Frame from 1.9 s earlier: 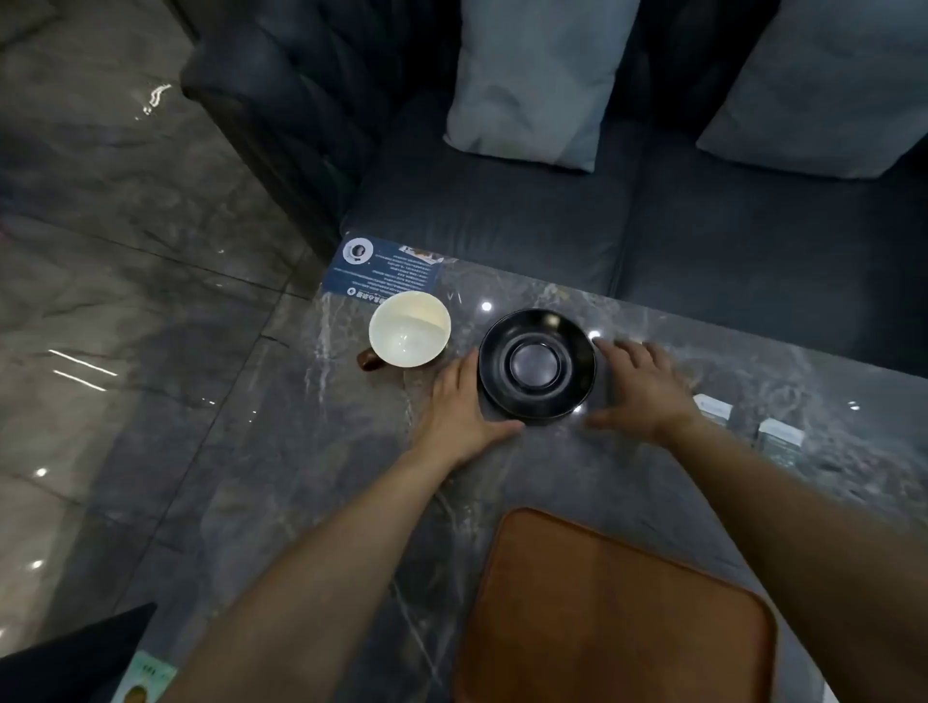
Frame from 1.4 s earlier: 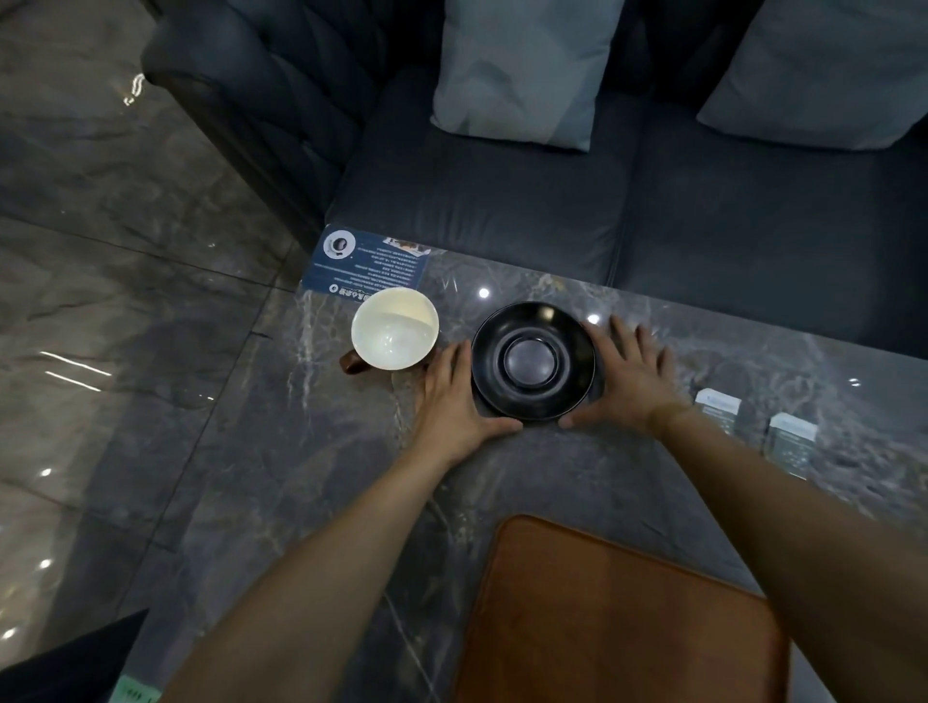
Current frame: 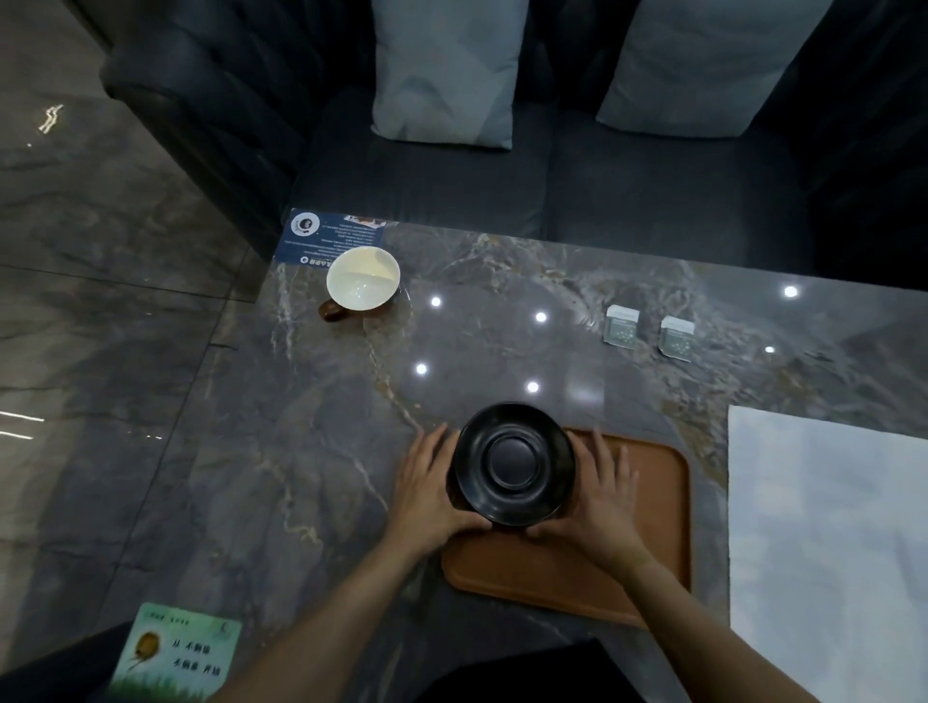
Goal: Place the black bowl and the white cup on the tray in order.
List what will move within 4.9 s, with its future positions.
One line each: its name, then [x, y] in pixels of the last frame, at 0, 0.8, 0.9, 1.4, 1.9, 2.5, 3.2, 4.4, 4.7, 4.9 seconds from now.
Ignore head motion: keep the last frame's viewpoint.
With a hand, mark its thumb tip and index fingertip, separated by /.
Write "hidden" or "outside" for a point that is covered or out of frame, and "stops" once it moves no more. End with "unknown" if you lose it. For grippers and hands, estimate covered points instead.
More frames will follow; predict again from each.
shallow black bowl: [513, 464] [512, 505] stops
white cup with brown handle: [362, 281] [362, 281] [362, 281] [362, 281] [362, 281] [362, 281] [363, 281] [429, 339] [487, 402] [510, 445]
left hand: [493, 525]/[451, 429] [485, 563]/[454, 461] [483, 562]/[454, 460] [483, 562]/[451, 459] [445, 518]/[437, 472] [324, 373]/[317, 368] [332, 324]/[324, 309] [389, 366]/[390, 349] [435, 418]/[438, 397] [458, 454]/[459, 436]
right hand: [525, 534]/[571, 437] [519, 574]/[574, 478] [518, 573]/[575, 477] [518, 571]/[577, 478] [565, 503]/[582, 481] [497, 354]/[501, 326] [393, 319]/[391, 252] [426, 393]/[455, 315] [470, 458]/[510, 374] [495, 500]/[535, 419]

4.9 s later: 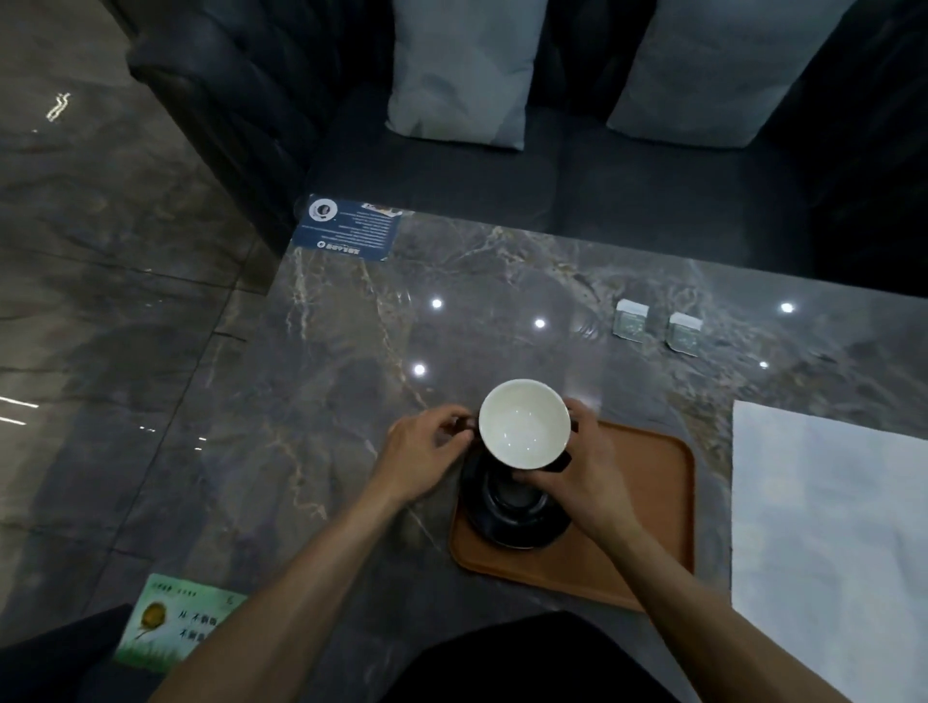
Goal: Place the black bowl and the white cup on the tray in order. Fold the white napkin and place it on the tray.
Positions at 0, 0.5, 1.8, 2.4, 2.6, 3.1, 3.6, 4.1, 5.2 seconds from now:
white cup with brown handle: [523, 425] [533, 477] [526, 485] stops
white cloth napkin: [861, 562] [861, 562] [861, 562] [861, 562] [861, 562] [861, 562] [861, 562] [861, 562] [855, 590]
left hand: [471, 433]/[472, 416] [476, 472]/[480, 457] [472, 474]/[466, 460] [466, 485]/[457, 471] [461, 509]/[457, 508] [598, 652]/[596, 653] outside/[750, 699] outside outside
right hand: [509, 476]/[549, 400] [515, 526]/[564, 458] [516, 539]/[559, 466] [530, 548]/[571, 465] [581, 558]/[601, 511] [774, 668]/[757, 631] outside outside outside

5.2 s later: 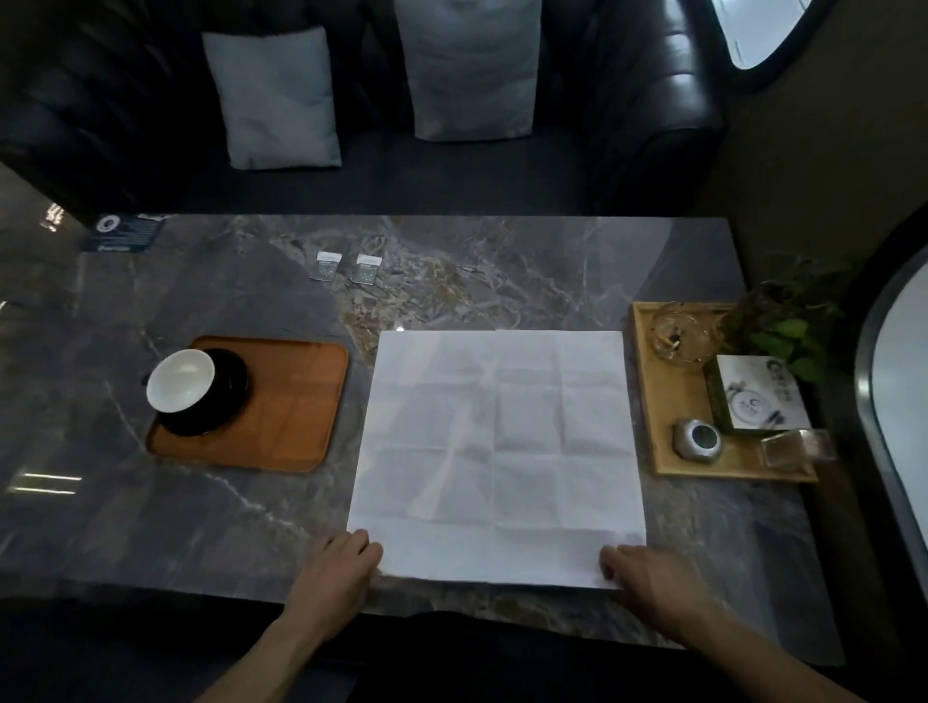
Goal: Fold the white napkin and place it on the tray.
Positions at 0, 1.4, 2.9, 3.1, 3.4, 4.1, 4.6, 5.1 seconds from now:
white cloth napkin: [497, 448] [500, 421] [503, 427] [504, 427] [500, 423] [502, 425] [488, 420] [486, 417]
left hand: [343, 607]/[357, 588] [383, 362]/[384, 369] [386, 362]/[375, 344] [387, 362]/[379, 349] [413, 388]/[405, 364] [439, 438]/[439, 402] [410, 424]/[411, 391] [418, 398]/[389, 368]
right hand: [610, 586]/[609, 566] [594, 360]/[594, 358] [596, 346]/[603, 341] [596, 350]/[597, 335] [552, 370]/[558, 339] [561, 432]/[566, 398] [551, 434]/[557, 397] [561, 447]/[573, 409]

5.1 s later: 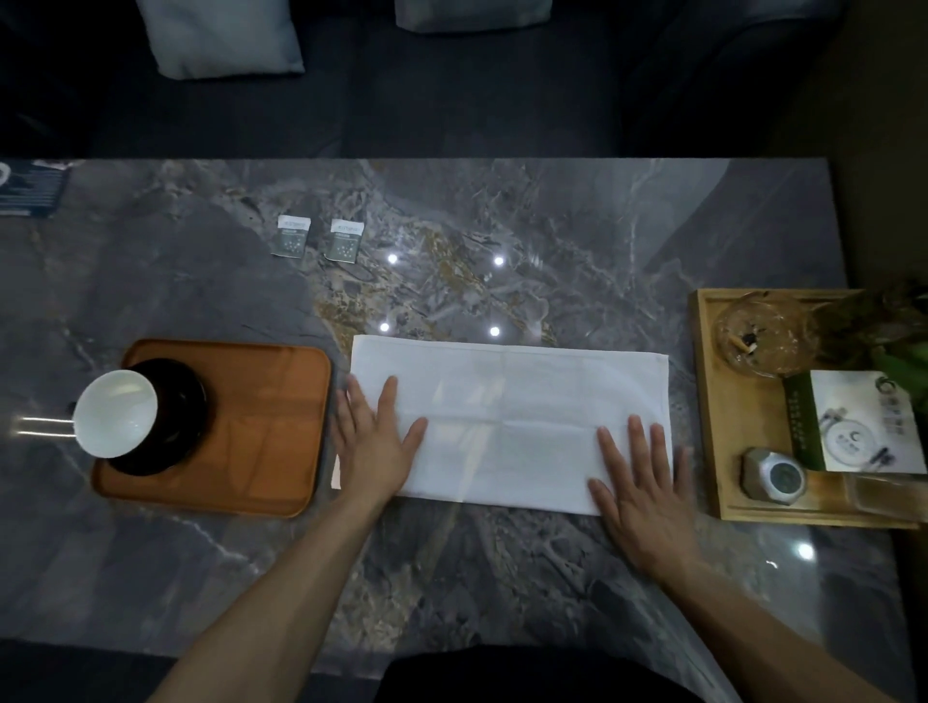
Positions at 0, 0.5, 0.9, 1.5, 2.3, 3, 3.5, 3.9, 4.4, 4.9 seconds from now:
white cloth napkin: [502, 423] [501, 422] [491, 418] [463, 419] [520, 424] stops
left hand: [421, 419]/[383, 379] [404, 404]/[354, 373] [352, 377]/[349, 392] [360, 352]/[360, 361] [576, 404]/[565, 405] [602, 420]/[590, 413] [610, 416]/[595, 408] [611, 435]/[603, 411] [527, 443]/[546, 418] [498, 429]/[499, 397]
right hand: [601, 482]/[615, 432] [624, 523]/[647, 472] [618, 526]/[637, 475] [582, 534]/[614, 475] [593, 535]/[613, 475] [595, 531]/[614, 474] [596, 531]/[614, 475] [596, 530]/[614, 474] [598, 532]/[626, 471] [523, 441]/[531, 396]

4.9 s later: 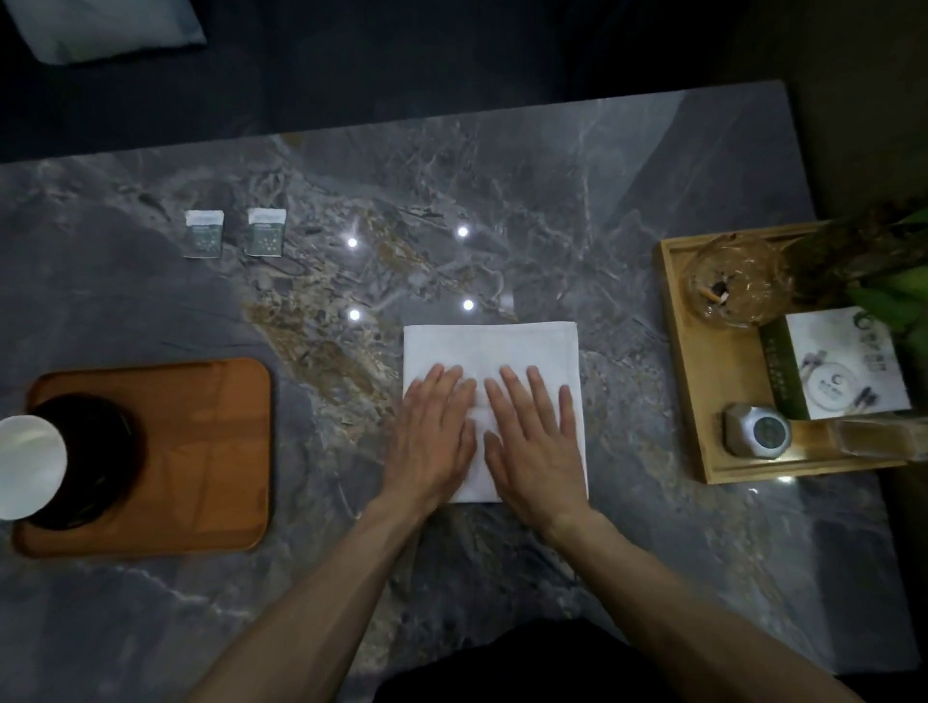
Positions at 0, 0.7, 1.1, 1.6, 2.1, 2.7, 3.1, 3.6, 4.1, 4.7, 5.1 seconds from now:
white cloth napkin: [493, 412] [493, 412] [493, 412] [493, 412] [495, 401] [494, 402] [493, 407] [491, 446] stops
left hand: [463, 421]/[462, 386] [469, 434]/[459, 379] [440, 452]/[428, 390] [432, 392]/[411, 338] [423, 353]/[419, 307] [432, 343]/[424, 320] [417, 335]/[405, 338] [394, 418]/[399, 405] [399, 485]/[400, 472] [415, 507]/[410, 495] [418, 507]/[410, 497]
right hand: [491, 431]/[494, 380] [489, 430]/[499, 376] [512, 444]/[520, 384] [523, 404]/[532, 348] [551, 349]/[556, 297] [551, 344]/[554, 314] [565, 330]/[556, 324] [575, 401]/[572, 391] [568, 480]/[553, 459] [573, 499]/[561, 471] [571, 495]/[569, 481]

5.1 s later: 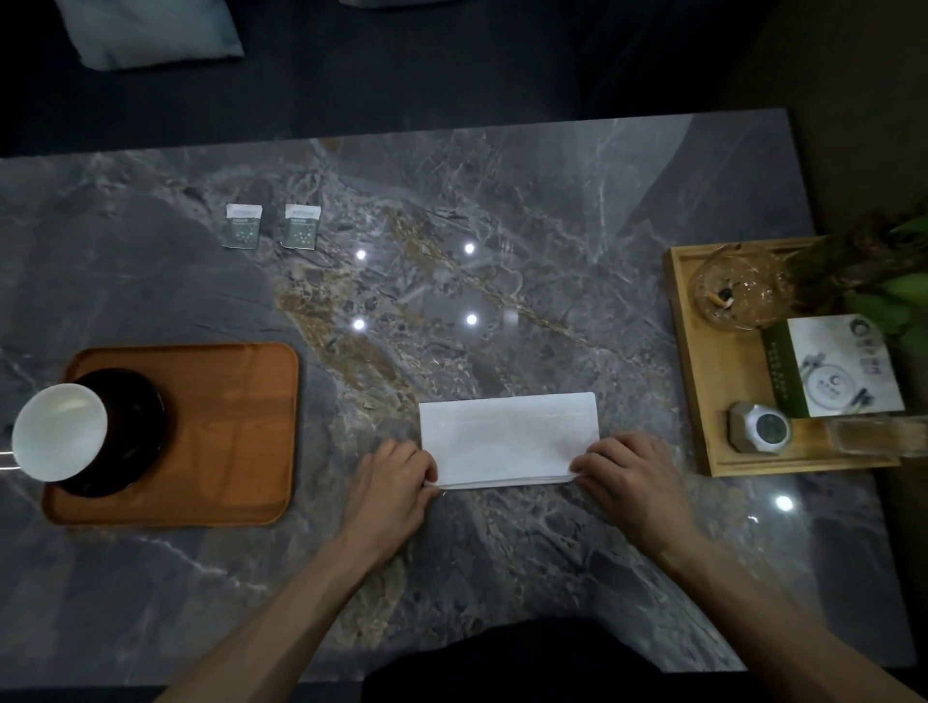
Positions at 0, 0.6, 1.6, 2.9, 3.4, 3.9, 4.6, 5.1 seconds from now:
white cloth napkin: [509, 439] [508, 439] [506, 449] [506, 449] [511, 452] [504, 456] [555, 459] [542, 444]
left hand: [435, 489]/[428, 479] [467, 436]/[455, 421] [497, 465]/[484, 407] [464, 459]/[441, 401] [451, 447]/[429, 422] [422, 453]/[421, 454] [540, 447]/[526, 439] [586, 441]/[573, 420]
right hand: [582, 483]/[580, 469] [547, 439]/[550, 414] [523, 457]/[526, 408] [551, 461]/[565, 401] [593, 516]/[596, 452] [576, 520]/[590, 455] [581, 532]/[592, 466] [582, 531]/[592, 462]

